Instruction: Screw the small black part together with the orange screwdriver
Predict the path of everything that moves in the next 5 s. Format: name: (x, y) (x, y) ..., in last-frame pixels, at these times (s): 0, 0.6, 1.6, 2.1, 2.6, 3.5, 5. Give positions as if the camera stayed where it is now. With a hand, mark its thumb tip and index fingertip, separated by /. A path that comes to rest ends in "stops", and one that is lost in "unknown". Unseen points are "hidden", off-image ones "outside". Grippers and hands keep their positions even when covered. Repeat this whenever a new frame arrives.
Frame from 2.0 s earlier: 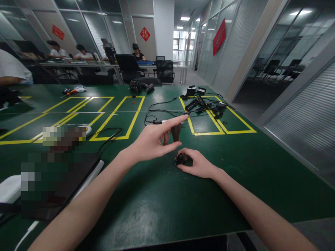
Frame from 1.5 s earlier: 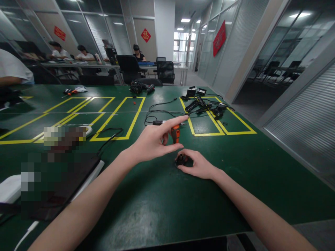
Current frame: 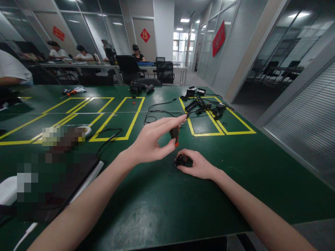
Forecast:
left hand: (175, 140)/(189, 118) (180, 140)/(182, 126) (177, 137)/(180, 129) (176, 136)/(180, 121) (179, 139)/(182, 124) (179, 137)/(181, 127) (180, 142)/(185, 125)

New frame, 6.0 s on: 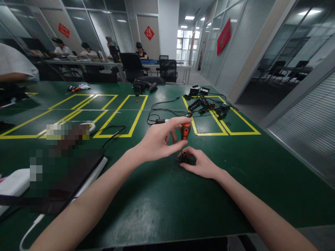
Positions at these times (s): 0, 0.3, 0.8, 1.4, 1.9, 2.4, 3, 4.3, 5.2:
orange and black screwdriver: (185, 137) (184, 139) (184, 139) (162, 150) (168, 174) stops
small black part: (187, 159) (188, 159) (188, 159) (187, 156) (187, 157) (186, 157) (187, 157) (191, 152) (187, 155)
left hand: (184, 143)/(190, 122) (181, 143)/(194, 122) (185, 144)/(195, 122) (164, 155)/(171, 143) (182, 157)/(186, 150) (181, 157)/(184, 152) (181, 159)/(183, 152) (187, 152)/(191, 146) (188, 155)/(190, 157)
right hand: (182, 165)/(180, 157) (184, 165)/(180, 158) (182, 166)/(181, 158) (183, 163)/(181, 157) (185, 159)/(180, 156) (185, 160)/(180, 156) (185, 160)/(180, 156) (191, 148)/(188, 146) (188, 153)/(188, 150)

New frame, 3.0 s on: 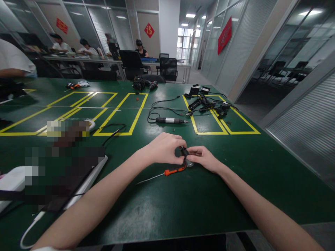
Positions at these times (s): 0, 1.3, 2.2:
left hand: (182, 158)/(183, 151) (188, 151)/(192, 145) (189, 153)/(190, 155)
right hand: (186, 159)/(181, 155) (191, 146)/(188, 145) (189, 152)/(189, 149)

